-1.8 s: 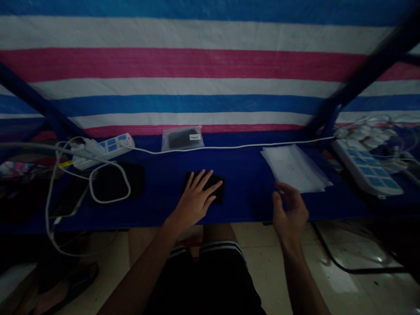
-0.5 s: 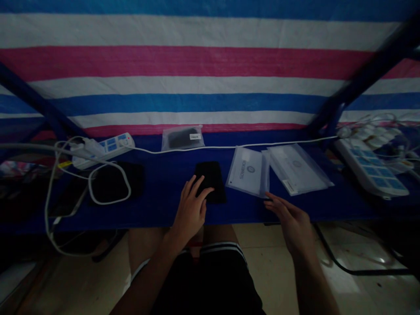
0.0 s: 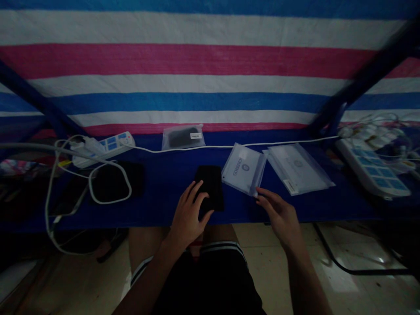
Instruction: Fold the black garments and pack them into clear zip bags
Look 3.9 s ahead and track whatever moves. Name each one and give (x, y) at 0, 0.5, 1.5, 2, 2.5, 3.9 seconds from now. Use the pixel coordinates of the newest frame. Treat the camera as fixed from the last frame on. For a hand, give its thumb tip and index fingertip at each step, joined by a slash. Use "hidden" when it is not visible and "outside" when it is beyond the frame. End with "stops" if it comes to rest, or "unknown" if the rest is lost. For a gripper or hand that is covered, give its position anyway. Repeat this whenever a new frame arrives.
folded black garment: (209, 188) (222, 213) (257, 211) (233, 188) (231, 183) (219, 185)
clear zip bag with logo: (244, 170) (242, 170) (219, 175) (198, 176) (196, 174) (195, 173)
left hand: (209, 208)/(210, 198) (211, 234)/(215, 229) (203, 195)/(204, 189) (208, 192)/(211, 182) (201, 184)/(204, 186) (204, 189)/(210, 187)
right hand: (260, 196)/(256, 190) (232, 223)/(241, 235) (262, 213)/(256, 208) (234, 189)/(232, 184) (235, 183)/(233, 179) (220, 185)/(219, 180)

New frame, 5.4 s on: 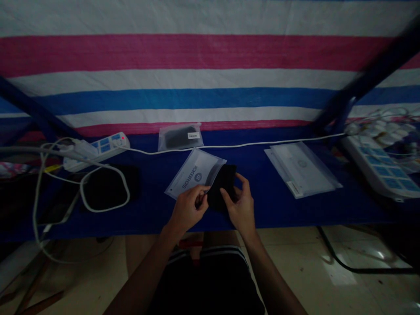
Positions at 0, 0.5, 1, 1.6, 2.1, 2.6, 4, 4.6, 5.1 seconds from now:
folded black garment: (222, 187) (223, 190) (222, 188) (224, 191) (216, 187) (214, 187) (207, 182) (205, 181) (203, 181)
clear zip bag with logo: (196, 176) (197, 176) (196, 175) (199, 176) (194, 175) (193, 174) (189, 170) (188, 169) (186, 168)
left hand: (205, 196)/(211, 190) (203, 193)/(210, 187) (204, 194)/(210, 188) (205, 194)/(212, 189) (203, 192)/(209, 190) (203, 190)/(214, 181) (199, 187)/(207, 175) (198, 185)/(203, 173) (198, 185)/(202, 173)
right hand: (221, 188)/(233, 173) (226, 190)/(231, 175) (222, 207)/(214, 193) (221, 210)/(216, 198) (213, 212)/(205, 197) (214, 214)/(208, 194) (203, 215)/(199, 190) (202, 215)/(201, 190) (198, 217)/(199, 190)

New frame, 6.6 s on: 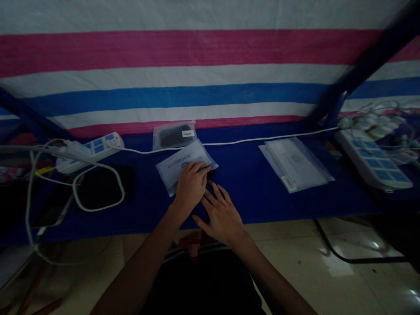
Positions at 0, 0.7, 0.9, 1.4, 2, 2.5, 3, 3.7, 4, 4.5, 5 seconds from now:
folded black garment: (199, 178) (197, 177) (198, 175) (194, 171) (193, 168) (198, 172) (198, 172) (198, 172) (198, 172) (198, 168) (199, 166)
clear zip bag with logo: (186, 167) (193, 161) (194, 161) (188, 158) (186, 160) (193, 164) (193, 166) (193, 167) (194, 168) (196, 167) (197, 165)
left hand: (205, 173)/(213, 168) (177, 183)/(182, 175) (173, 186)/(176, 180) (173, 186)/(176, 186) (177, 190)/(180, 189) (177, 191)/(179, 190) (179, 193)/(181, 193) (178, 194)/(180, 194) (177, 193)/(179, 193) (180, 192)/(182, 193) (184, 193)/(191, 192)
right hand: (193, 216)/(195, 192) (192, 215)/(195, 186) (193, 213)/(196, 185) (187, 204)/(194, 180) (186, 207)/(187, 182) (198, 196)/(199, 180) (192, 199)/(196, 178) (194, 195)/(199, 178) (199, 193)/(204, 177) (200, 190)/(200, 179) (200, 194)/(200, 197)

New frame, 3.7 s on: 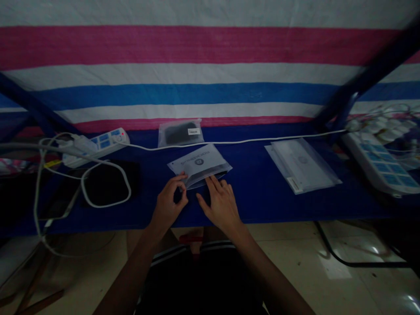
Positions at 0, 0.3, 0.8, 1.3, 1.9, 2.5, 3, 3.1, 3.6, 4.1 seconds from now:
folded black garment: (203, 171) (203, 170) (203, 166) (205, 164) (203, 166) (202, 169) (198, 173) stops
clear zip bag with logo: (199, 165) (200, 166) (202, 165) (203, 163) (202, 165) (200, 168) (196, 172) stops
left hand: (183, 191)/(186, 191) (183, 191)/(185, 191) (185, 190)/(187, 190) (190, 191)/(196, 190) (193, 194)/(196, 196) (192, 194)/(195, 198) (188, 198)/(191, 202) (189, 199)/(193, 201) (189, 196)/(195, 195) (190, 198)/(196, 200)
right hand: (200, 193)/(204, 176) (204, 191)/(209, 175) (205, 189)/(206, 177) (206, 192)/(205, 195) (200, 197)/(203, 198) stops

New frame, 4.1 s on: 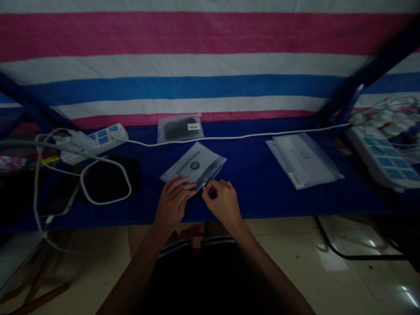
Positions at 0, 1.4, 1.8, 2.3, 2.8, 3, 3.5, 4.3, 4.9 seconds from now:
folded black garment: (196, 170) (187, 182) (185, 183) (186, 185) (184, 192) (182, 196) (187, 191) (195, 188) (204, 198)
clear zip bag with logo: (194, 169) (184, 181) (183, 182) (184, 184) (183, 191) (181, 195) (187, 189) (196, 186) (202, 198)
left hand: (190, 194)/(197, 195) (177, 202)/(183, 204) (178, 202)/(183, 206) (177, 204)/(182, 208) (174, 212)/(179, 218) (171, 217)/(175, 222) (154, 176)/(154, 181) (169, 169)/(169, 172) (177, 173)/(176, 178)
right hand: (204, 188)/(206, 195) (207, 192)/(205, 189) (207, 189)/(208, 188) (209, 185)/(214, 190) (211, 183)/(216, 189) (209, 183)/(215, 190) (210, 185)/(210, 178) (217, 179)/(215, 177) (222, 173)/(224, 183)

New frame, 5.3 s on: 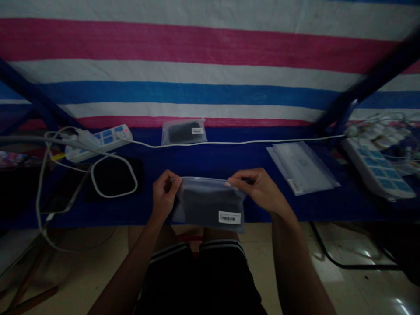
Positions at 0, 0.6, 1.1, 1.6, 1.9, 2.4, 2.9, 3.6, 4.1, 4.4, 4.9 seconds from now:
folded black garment: (209, 206) (209, 194) (209, 184) (230, 134) (228, 136) (227, 133) stops
clear zip bag with logo: (208, 204) (208, 193) (209, 181) (229, 134) (227, 136) (226, 132) stops
black garment: (119, 179) (119, 179) (119, 179) (119, 179) (119, 179) (119, 179) (119, 179) (119, 179) (125, 176) (153, 181) (207, 179)
left hand: (183, 176)/(178, 185) (179, 172)/(177, 178) (170, 169)/(171, 174) (181, 172)/(182, 174) (182, 173)/(184, 175) (183, 174)/(185, 176) (184, 174)/(185, 176) (175, 182)/(178, 182) (152, 189)/(147, 175) (173, 197)/(171, 181) (200, 205)/(220, 191)
right hand: (227, 177)/(228, 185) (227, 172)/(224, 173) (228, 176)/(226, 175) (246, 124)/(246, 127) (238, 136)/(249, 124) (226, 148)/(226, 139) (223, 151)/(225, 139) (228, 150)/(224, 149) (227, 151)/(223, 151) (227, 151)/(223, 151) (224, 167)/(219, 156)

